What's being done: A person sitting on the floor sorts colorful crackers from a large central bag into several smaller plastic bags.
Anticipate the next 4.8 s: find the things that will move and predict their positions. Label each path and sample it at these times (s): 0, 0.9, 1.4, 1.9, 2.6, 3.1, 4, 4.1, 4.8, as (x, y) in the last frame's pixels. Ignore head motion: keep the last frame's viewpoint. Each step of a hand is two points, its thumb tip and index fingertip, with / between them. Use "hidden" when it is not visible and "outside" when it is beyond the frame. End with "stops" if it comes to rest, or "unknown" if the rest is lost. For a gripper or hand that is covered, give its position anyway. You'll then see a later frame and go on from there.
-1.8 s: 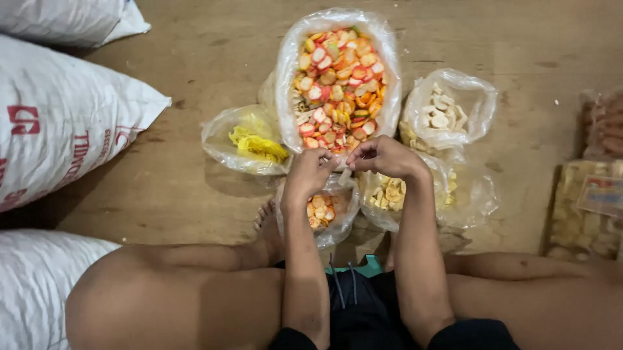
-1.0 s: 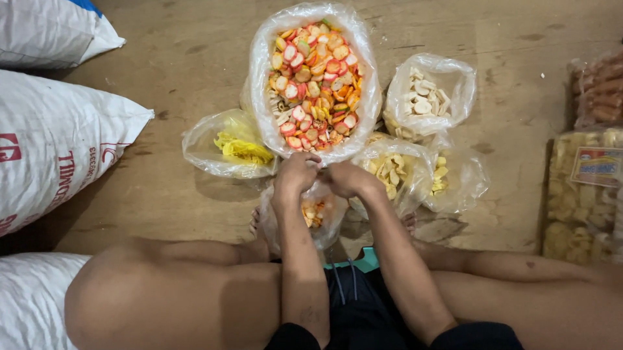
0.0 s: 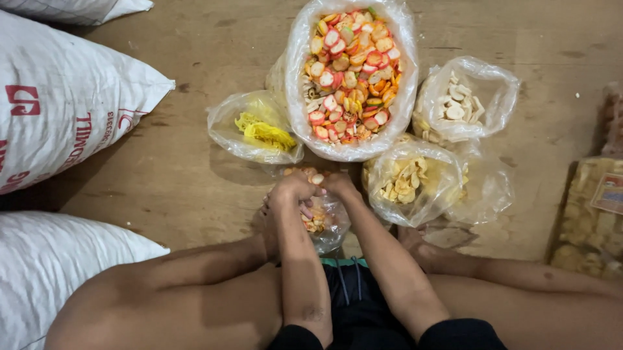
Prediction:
small clear bag of orange and red crackers: (315, 214) (320, 210) (324, 199) (313, 208) (316, 208) (321, 201) (319, 194) stops
left hand: (321, 192)/(309, 191) (321, 180)/(313, 182) (330, 162)/(329, 162) (308, 169)/(304, 179) (308, 168)/(305, 181) (326, 156)/(322, 164) (454, 133)/(450, 109) (439, 130)/(437, 110) (310, 120)/(306, 110)
right hand: (321, 185)/(326, 189) (346, 178)/(348, 177) (372, 169)/(362, 158) (322, 178)/(317, 175) (327, 157)/(329, 166) (350, 160)/(353, 170) (479, 125)/(506, 117) (476, 128)/(497, 121) (316, 129)/(313, 99)

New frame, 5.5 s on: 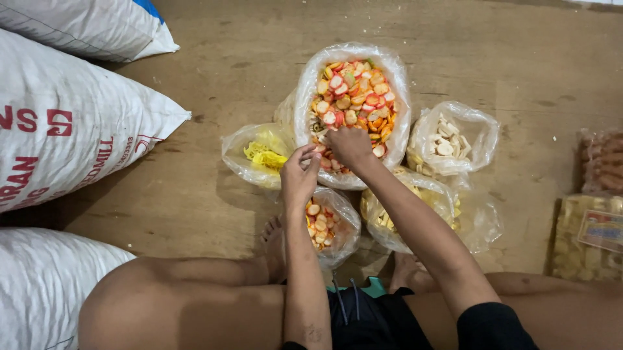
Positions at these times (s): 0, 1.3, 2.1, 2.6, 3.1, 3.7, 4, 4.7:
white cracker: hidden hidden (316, 161) (309, 156) (340, 143) (457, 141) (464, 140) hidden
left hand: (319, 158)/(316, 147) (319, 160)/(316, 150) (320, 167)/(314, 159) (312, 163)/(306, 157) (337, 149)/(332, 140) (455, 157)/(447, 143) (441, 160)/(439, 145) (320, 149)/(313, 137)
right hand: (338, 143)/(337, 141) (337, 154)/(338, 145) (326, 147)/(318, 131) (322, 142)/(324, 139) (350, 140)/(350, 138) (476, 144)/(471, 144) (501, 145)/(495, 143) (335, 152)/(328, 135)

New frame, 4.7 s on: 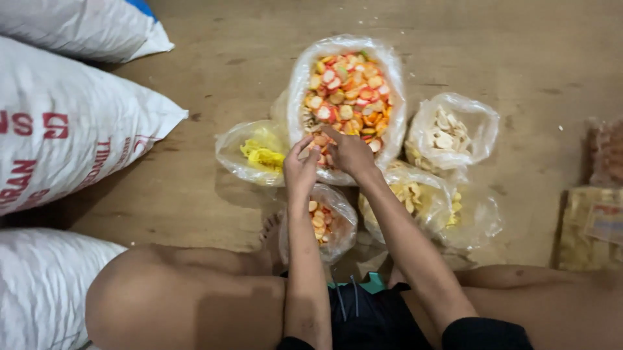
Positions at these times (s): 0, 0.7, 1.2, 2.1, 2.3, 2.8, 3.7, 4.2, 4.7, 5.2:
white cracker: hidden hidden hidden hidden hidden hidden (347, 122) (389, 139) (467, 129) hidden
left hand: (314, 147)/(308, 135) (306, 150)/(300, 140) (364, 153)/(362, 142) (409, 156)/(408, 140) (359, 149)/(354, 138) (312, 151)/(309, 142) (345, 161)/(342, 126) (380, 166)/(384, 141) (421, 158)/(441, 126) (354, 159)/(357, 137)
right hand: (331, 149)/(323, 132) (329, 131)/(330, 132) (366, 145)/(364, 145) (435, 136)/(437, 128) (373, 139)/(372, 130) (330, 128)/(330, 133) (356, 129)/(353, 130) (394, 141)/(390, 147) (476, 139)/(475, 137) (380, 137)/(378, 128)

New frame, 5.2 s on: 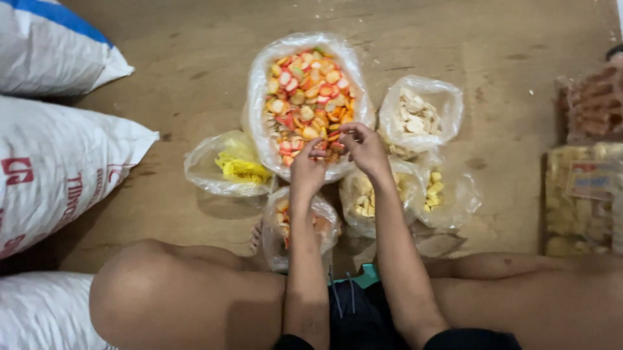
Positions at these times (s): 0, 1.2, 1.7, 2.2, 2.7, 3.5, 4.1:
white cracker: hidden (285, 144) (344, 136) hidden hidden hidden hidden
left hand: (321, 164)/(321, 140) (290, 173)/(280, 145) (332, 165)/(337, 140) (380, 163)/(390, 127) (330, 163)/(329, 137) (278, 174)/(261, 149) (282, 174)/(269, 147)
right hand: (343, 138)/(340, 129) (290, 136)/(292, 129) (353, 137)/(352, 129) (419, 141)/(423, 133) (374, 133)/(376, 120) (279, 142)/(271, 135) (283, 132)/(283, 124)

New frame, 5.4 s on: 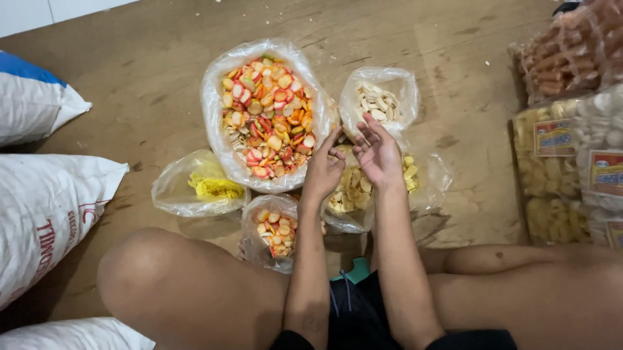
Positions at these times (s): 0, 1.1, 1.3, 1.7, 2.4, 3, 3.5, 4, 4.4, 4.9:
white cracker: hidden hidden hidden hidden (278, 143) (394, 129) hidden hidden hidden hidden
left hand: (339, 166)/(339, 130) (240, 192)/(230, 170) (239, 194)/(228, 171) (240, 199)/(229, 173) (279, 179)/(278, 151) (352, 164)/(357, 127) (310, 175)/(304, 147) (254, 194)/(239, 169) (240, 200)/(226, 177) (245, 197)/(230, 170)
right hand: (371, 124)/(366, 116) (251, 168)/(240, 150) (235, 164)/(233, 145) (237, 152)/(240, 149) (285, 152)/(288, 146) (387, 132)/(402, 121) (327, 145)/(332, 131) (244, 166)/(237, 152) (223, 159)/(224, 149) (245, 165)/(247, 163)

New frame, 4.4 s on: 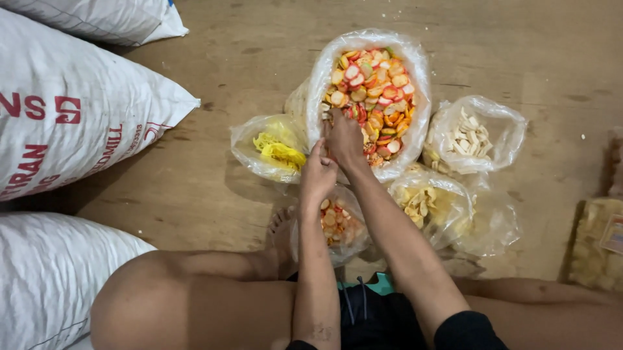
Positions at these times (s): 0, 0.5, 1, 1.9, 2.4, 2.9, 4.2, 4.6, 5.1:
white cracker: hidden (338, 125) (415, 145) hidden hidden hidden hidden hidden hidden
round pale orange cracker: hidden hidden hidden hidden hidden (370, 139) (474, 134) stops
left hand: (334, 166)/(325, 141) (340, 165)/(331, 137) (406, 170)/(417, 138) (372, 163)/(367, 136) (343, 167)/(337, 140) (362, 173)/(371, 143) (396, 171)/(398, 141) (358, 173)/(355, 145) (347, 177)/(347, 152)
right hand: (324, 125)/(327, 116) (341, 138)/(341, 137) (424, 142)/(421, 141) (390, 149)/(393, 136) (366, 148)/(368, 140) (374, 144)/(377, 141) (429, 156)/(436, 142) (376, 157)/(380, 141) (365, 150)/(367, 142)

